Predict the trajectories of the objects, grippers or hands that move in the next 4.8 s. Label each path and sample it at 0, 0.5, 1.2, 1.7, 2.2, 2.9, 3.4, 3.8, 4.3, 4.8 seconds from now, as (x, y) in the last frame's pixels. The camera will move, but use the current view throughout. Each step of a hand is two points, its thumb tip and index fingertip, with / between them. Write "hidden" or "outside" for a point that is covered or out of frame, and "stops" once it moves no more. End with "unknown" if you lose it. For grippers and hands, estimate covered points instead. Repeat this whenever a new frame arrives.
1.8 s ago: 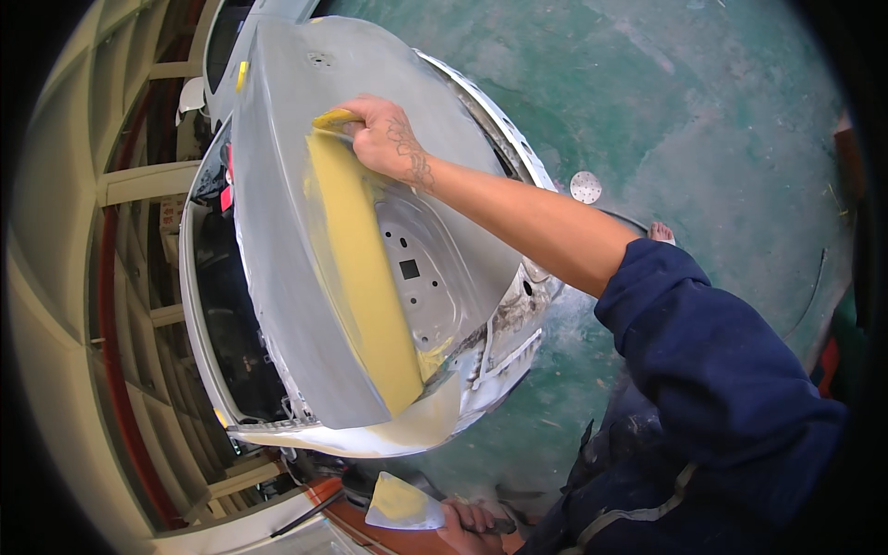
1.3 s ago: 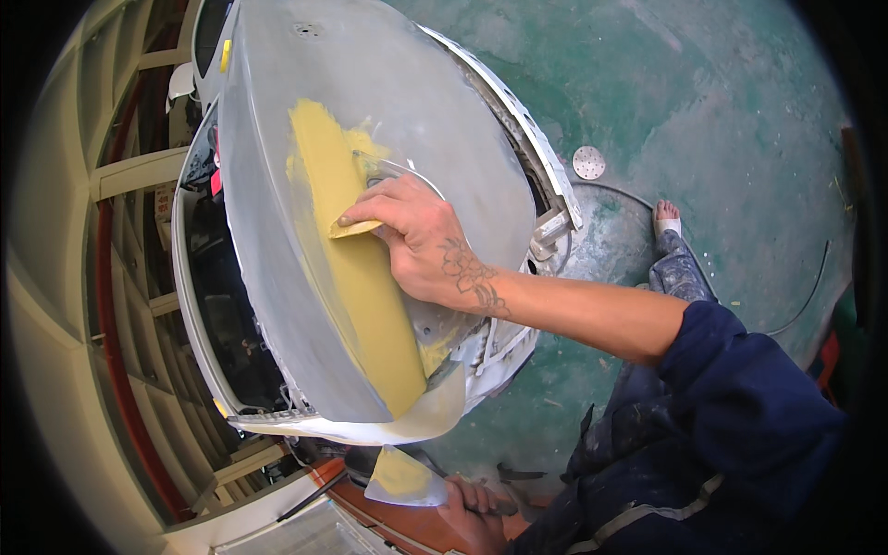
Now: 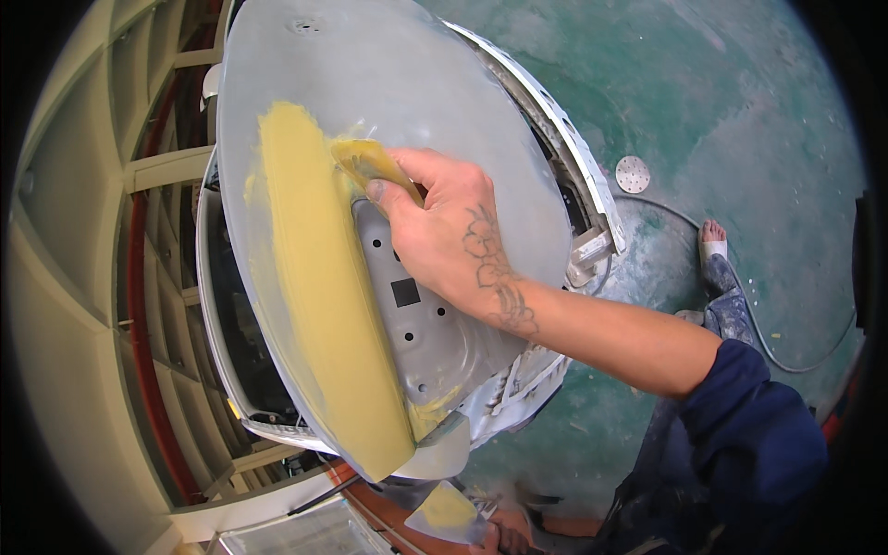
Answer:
yellow plastic spreader: (375, 168) (354, 171) (408, 261) (401, 373) (364, 246) (383, 211) (392, 366) (420, 409) (346, 162) (353, 239)
wide metal putty knife with filler: (448, 515) (447, 517) (447, 519) (451, 519) (453, 525) (457, 524) (465, 527) stops
left hand: (483, 554)/outside outside outside outside outside (506, 552)/outside (512, 553)/outside (515, 551)/outside (518, 544)/outside (520, 544)/outside
right hand: (387, 187)/(378, 170) (368, 192)/(357, 177) (422, 289)/(406, 247) (448, 388)/(414, 355) (401, 279)/(388, 261) (418, 243)/(398, 228) (439, 398)/(408, 369) (468, 420)/(433, 390) (378, 180)/(347, 150) (391, 252)/(351, 220)

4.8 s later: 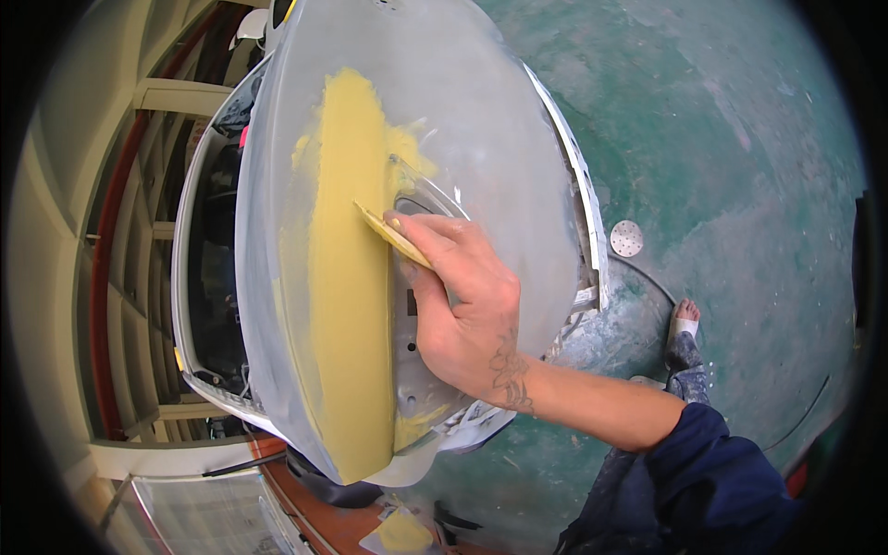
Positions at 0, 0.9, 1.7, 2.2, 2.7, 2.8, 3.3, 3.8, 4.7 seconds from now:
yellow plastic spreader: (393, 237) (429, 289) (389, 158) (398, 442) (422, 509) (436, 460) (465, 294) (385, 81) (400, 509)
right hand: (425, 261)/(399, 219) (463, 318)/(438, 286) (422, 186)/(399, 156) (441, 439)/(406, 421) (451, 495)/(422, 489) (458, 468)/(433, 444) (477, 320)/(466, 283) (414, 94)/(392, 74) (448, 503)/(405, 491)

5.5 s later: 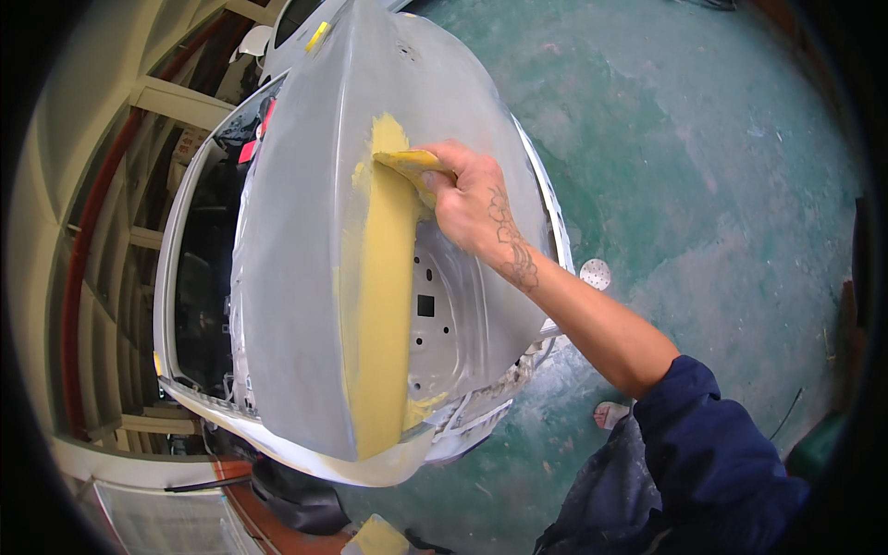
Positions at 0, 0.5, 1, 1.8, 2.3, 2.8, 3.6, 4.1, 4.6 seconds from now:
yellow plastic spreader: (412, 165) (397, 429) (476, 451) (415, 145) (410, 368) (459, 482) hidden hidden hidden
wide metal putty knife with filler: (377, 538) (378, 531) (386, 533) outside (366, 545) (409, 518) hidden hidden hidden
left hand: outside outside outside outside outside (451, 541)/(478, 538) unknown
right hand: (439, 182)/(411, 159) (438, 436)/(405, 413) (488, 460)/(475, 443) (432, 155)/(413, 136) (437, 376)/(413, 361) (469, 490)/(455, 474) unknown

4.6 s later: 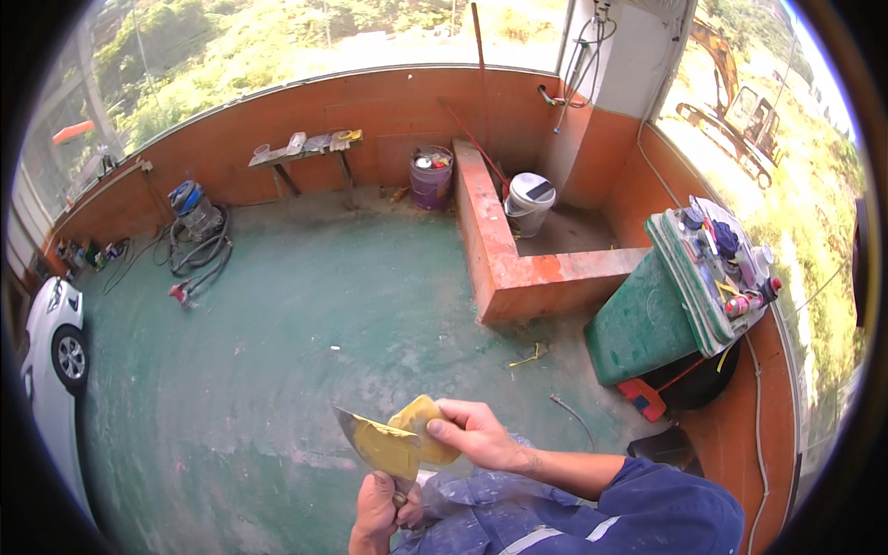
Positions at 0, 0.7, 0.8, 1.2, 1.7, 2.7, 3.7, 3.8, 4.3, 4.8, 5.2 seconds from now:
yellow plastic spreader: (425, 426) (580, 242) (578, 239) (571, 185) (527, 168) (429, 104) (363, 89) (358, 87) (320, 107) (275, 142) (237, 151)
wide metal putty knife with filler: (383, 447) (538, 281) (562, 276) (530, 209) (501, 162) (415, 126) (350, 93) (345, 92) (322, 116) (285, 163) (265, 178)
left hand: (378, 472)/(419, 498) (541, 291)/(540, 333) (558, 276)/(552, 320) (524, 207)/(529, 242) (490, 162)/(493, 190) (411, 128)/(429, 145) (357, 95)/(373, 100) (355, 93)/(371, 99) (334, 114)/(352, 117) (301, 160)/(323, 160) (278, 170)/(299, 166)
right hand: (436, 413)/(420, 414) (587, 236)/(564, 232) (587, 229)/(564, 228) (576, 187)/(568, 183) (523, 167)/(522, 162) (438, 104)/(431, 104) (353, 90)/(353, 98) (351, 85)/(349, 94) (335, 107)/(333, 110) (278, 139)/(279, 144) (239, 146)/(232, 156)

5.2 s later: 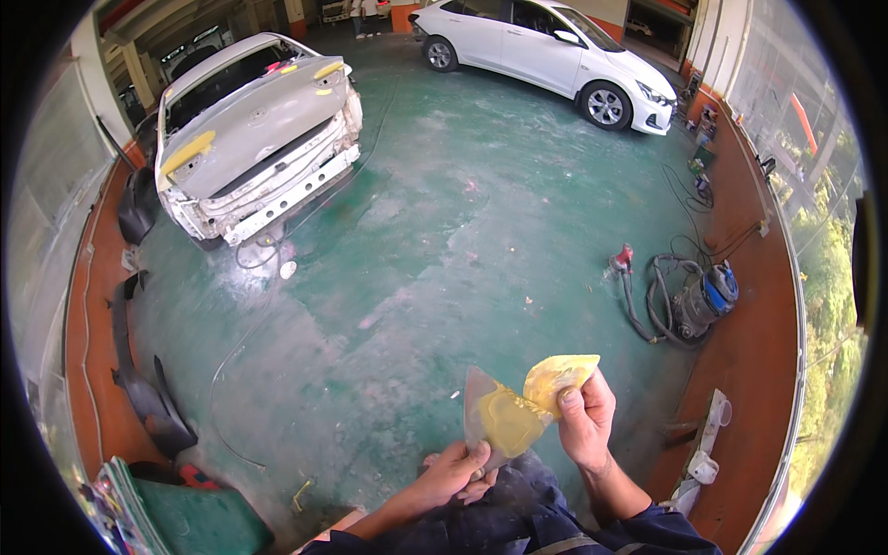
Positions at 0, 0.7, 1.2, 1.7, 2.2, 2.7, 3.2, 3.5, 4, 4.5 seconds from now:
yellow plastic spreader: (558, 382) (473, 222) (365, 135) (359, 98) (344, 68) (346, 67) (336, 72) (329, 76) (329, 80) (317, 77)
wide metal putty knife with filler: (502, 418) (431, 263) (309, 170) (286, 140) (277, 118) (273, 113) (276, 117) (275, 116) (287, 105) (301, 102)
left hand: (479, 442)/(490, 479) (462, 291)/(464, 282) (333, 183)/(334, 180) (306, 144)/(303, 149) (295, 120)/(292, 127) (290, 116)/(287, 122) (287, 119)/(283, 124) (286, 117)/(282, 122) (298, 110)/(299, 111) (311, 106)/(311, 107)
right hand: (565, 390)/(553, 370) (488, 230)/(472, 206) (364, 139)/(360, 133) (359, 99)/(358, 97) (345, 71)/(345, 66) (346, 69)/(346, 66) (336, 74)/(336, 70) (330, 78)/(328, 74) (327, 82)/(328, 78) (320, 82)/(320, 73)

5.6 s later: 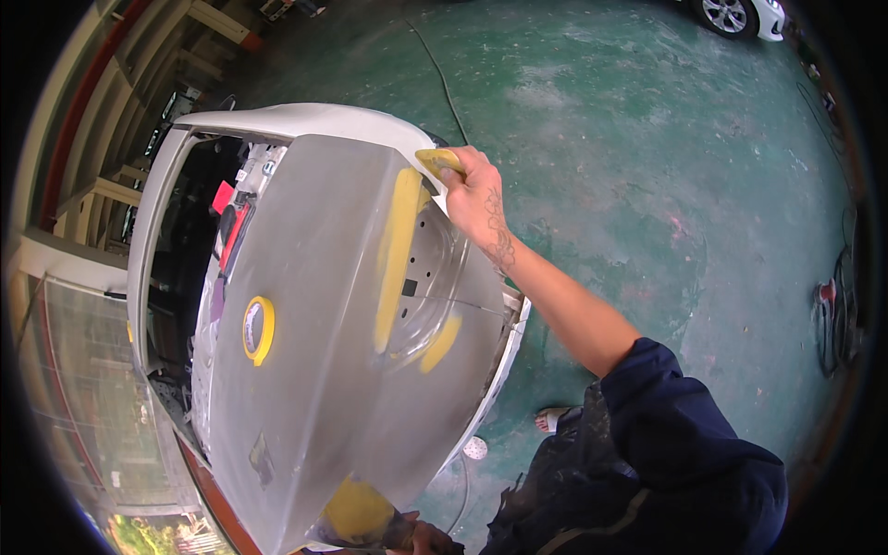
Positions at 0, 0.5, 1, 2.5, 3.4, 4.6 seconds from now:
yellow plastic spreader: (441, 164) (433, 185) (408, 297) (431, 153) (393, 361) (585, 549)
wide metal putty knife with filler: (355, 513) (351, 501) (348, 490) (377, 515) (372, 515) (609, 549)
right hand: (450, 173)/(438, 158) (440, 191)/(427, 177) (425, 300)/(402, 289) (437, 163)/(430, 148) (403, 361)/(387, 357) (577, 553)/outside

